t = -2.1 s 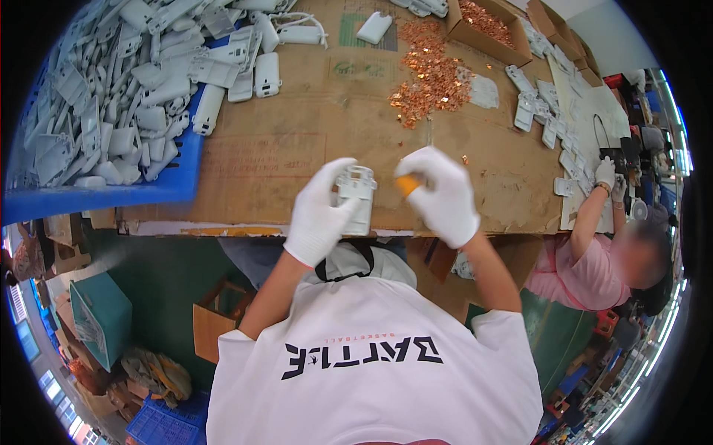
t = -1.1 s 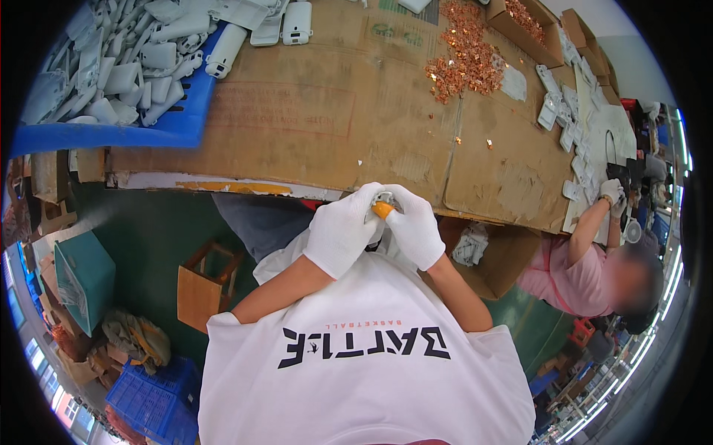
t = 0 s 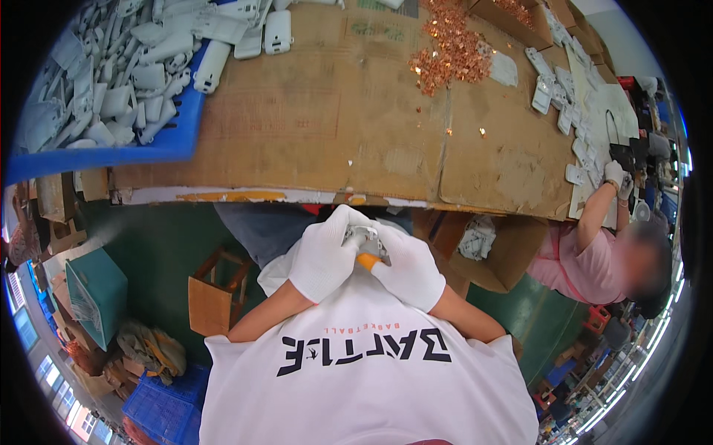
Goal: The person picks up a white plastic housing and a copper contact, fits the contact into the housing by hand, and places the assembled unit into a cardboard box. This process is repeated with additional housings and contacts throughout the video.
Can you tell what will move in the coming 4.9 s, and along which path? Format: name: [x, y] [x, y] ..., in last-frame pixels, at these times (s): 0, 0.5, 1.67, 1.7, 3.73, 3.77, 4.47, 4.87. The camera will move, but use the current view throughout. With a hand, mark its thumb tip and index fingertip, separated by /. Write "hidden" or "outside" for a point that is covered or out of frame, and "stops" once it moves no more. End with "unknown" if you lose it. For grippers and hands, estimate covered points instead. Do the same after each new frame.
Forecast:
white plastic housing: [369, 241] [573, 102] hidden hidden hidden hidden hidden hidden
white plastic housing: hidden hidden [338, 109] [343, 114] [390, 144] [387, 147] [381, 152] [392, 141]
white plastic housing: [277, 31] [275, 32] [317, 76] stops
left hand: [363, 235]/[363, 223] [290, 48]/[280, 23] [345, 147]/[354, 137] [350, 150]/[359, 139] [379, 145]/[396, 113] [377, 148]/[394, 115] [379, 154]/[394, 120] [385, 144]/[387, 105]
right hand: [371, 254]/[368, 228] [556, 106]/[569, 95] [481, 150]/[483, 134] [483, 149]/[486, 133] [513, 93]/[515, 85] [515, 89]/[516, 81] [540, 80]/[538, 70] [467, 109]/[468, 98]

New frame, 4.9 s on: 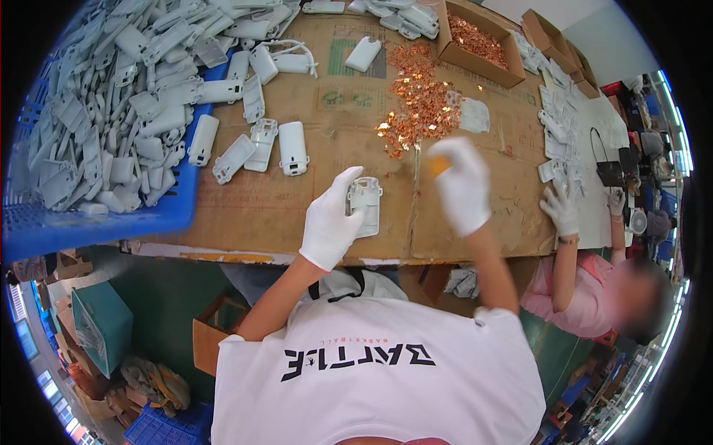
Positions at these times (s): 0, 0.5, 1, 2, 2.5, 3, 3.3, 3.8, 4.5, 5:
white plastic housing: [364, 206] [353, 266] [356, 286] [544, 171] hidden hidden hidden hidden hidden hidden
white plastic housing: [293, 148] [293, 148] [293, 148] [297, 158] [299, 163] [321, 149] [320, 199] [344, 221] [352, 241] [353, 280]
left hand: [358, 208]/[358, 172] [350, 264]/[353, 244] [345, 288]/[348, 278] [310, 168]/[329, 139] [282, 160]/[300, 137] [307, 163]/[319, 129] [316, 201]/[314, 169] [342, 217]/[338, 187] [351, 237]/[348, 206] [351, 284]/[356, 266]
right hand: [436, 165]/[435, 155] [355, 254]/[358, 242] [354, 287]/[354, 276] [547, 183]/[546, 178] [484, 159]/[488, 145] [475, 146]/[474, 141] [488, 146]/[488, 147] [463, 157]/[461, 153] [361, 234]/[357, 227] [362, 281]/[366, 272]

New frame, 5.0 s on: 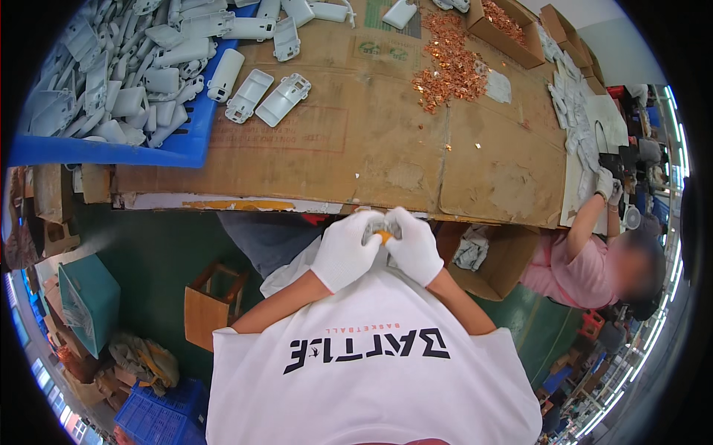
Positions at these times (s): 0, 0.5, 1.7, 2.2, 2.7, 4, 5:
white plastic housing: [379, 231] [375, 238] [387, 241] [514, 138] hidden hidden hidden
white plastic housing: [283, 99] [283, 99] [283, 99] [283, 99] [312, 77] [389, 131] [391, 200]
left hand: [375, 238]/[380, 219] [366, 232]/[374, 222] [390, 247]/[382, 222] [384, 153]/[372, 110] [324, 117]/[333, 110] [372, 145]/[374, 130] [388, 205]/[381, 186]
right hand: [384, 235]/[388, 226] [382, 248]/[383, 232] [394, 255]/[382, 234] [519, 147]/[517, 137] [499, 74]/[501, 66] [385, 170]/[384, 157] [388, 194]/[384, 191]

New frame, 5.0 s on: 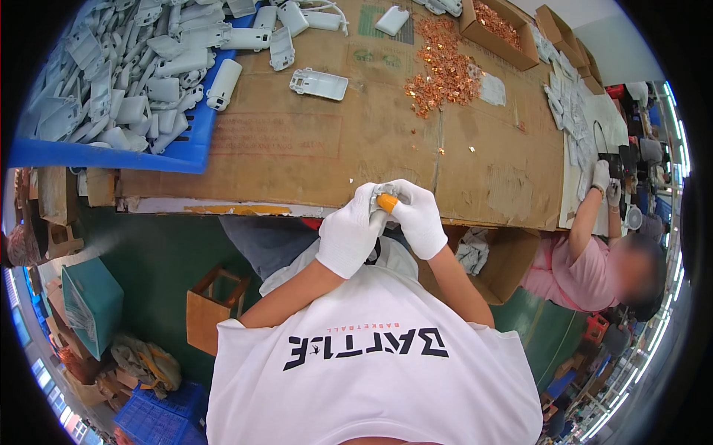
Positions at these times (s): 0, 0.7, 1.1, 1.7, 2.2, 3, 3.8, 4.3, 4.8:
white plastic housing: [381, 204] [379, 240] [396, 200] [557, 101] hidden hidden hidden hidden hidden
white plastic housing: [319, 83] [319, 83] [319, 83] [321, 86] [345, 105] [355, 108] [363, 222] [364, 275] [474, 167]
left hand: [381, 210]/[374, 191] [371, 232]/[373, 226] [383, 183]/[382, 176] [299, 104]/[311, 77] [319, 134]/[336, 113] [353, 106]/[346, 81] [362, 212]/[362, 189] [361, 250]/[364, 240] [401, 190]/[390, 147]
right hand: [381, 199]/[378, 196] [382, 248]/[378, 228] [386, 220]/[412, 174] [538, 103]/[547, 98] [472, 70]/[471, 67] [369, 112]/[360, 101] [367, 204]/[363, 191] [367, 258]/[366, 241] [457, 161]/[454, 156]

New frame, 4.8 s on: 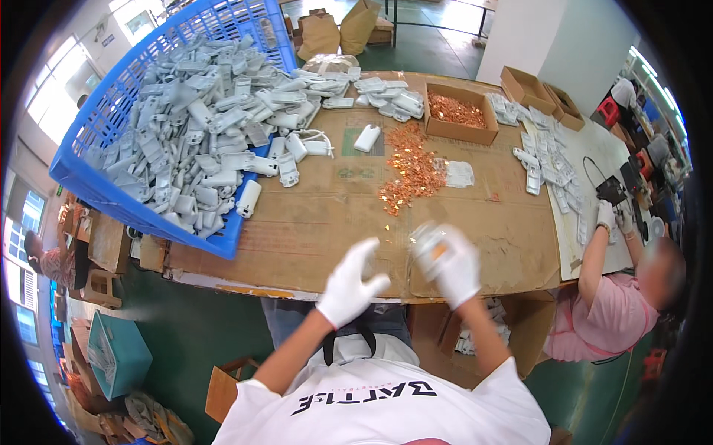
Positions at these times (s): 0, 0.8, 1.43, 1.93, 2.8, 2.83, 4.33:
white plastic housing: [289, 170] [294, 183] [306, 205] [326, 219] [376, 251] [377, 250] [375, 224]
left hand: [384, 279]/[374, 245] [303, 192]/[297, 185] [302, 202]/[293, 196] [358, 228]/[370, 201] [370, 253]/[375, 234] [371, 252]/[376, 234] [373, 208]/[379, 201]
right hand: [434, 248]/[432, 244] [458, 187]/[452, 183] [441, 193]/[439, 179] [345, 231]/[345, 227] [376, 247]/[380, 239] [376, 246]/[379, 238] [380, 224]/[386, 201]

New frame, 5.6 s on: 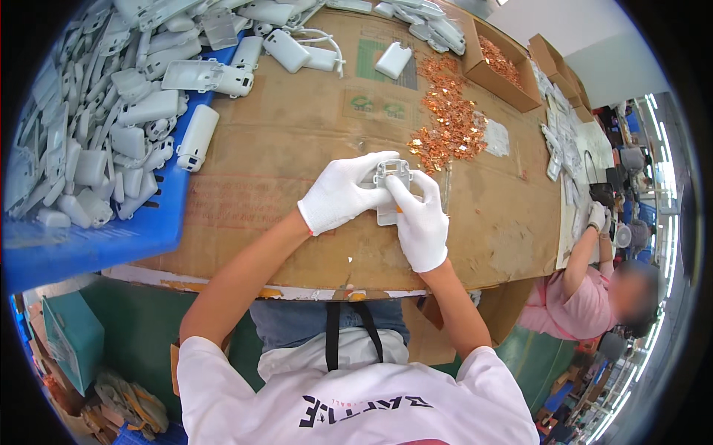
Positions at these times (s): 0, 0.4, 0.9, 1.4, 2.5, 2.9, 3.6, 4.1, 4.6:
white plastic housing: [391, 191] [385, 197] [383, 196] [373, 192] hidden hidden hidden hidden hidden
white plastic housing: [393, 60] [393, 60] [393, 60] [393, 60] [393, 68] [383, 50] [402, 79] [415, 85] [373, 88]
left hand: [389, 194]/[392, 157] [388, 197]/[391, 169] [381, 194]/[387, 168] [368, 194]/[375, 163] [394, 82]/[392, 52] [384, 63]/[381, 35] [403, 75]/[412, 49] [416, 76]/[423, 57] [318, 29]/[297, 22]
right hand: [405, 207]/[391, 179] [393, 208]/[385, 183] [391, 209]/[390, 188] [377, 204]/[382, 183] [475, 122]/[472, 118] [473, 119]/[471, 114] [479, 115]/[478, 109] [438, 91]/[441, 83] [434, 162]/[432, 152]

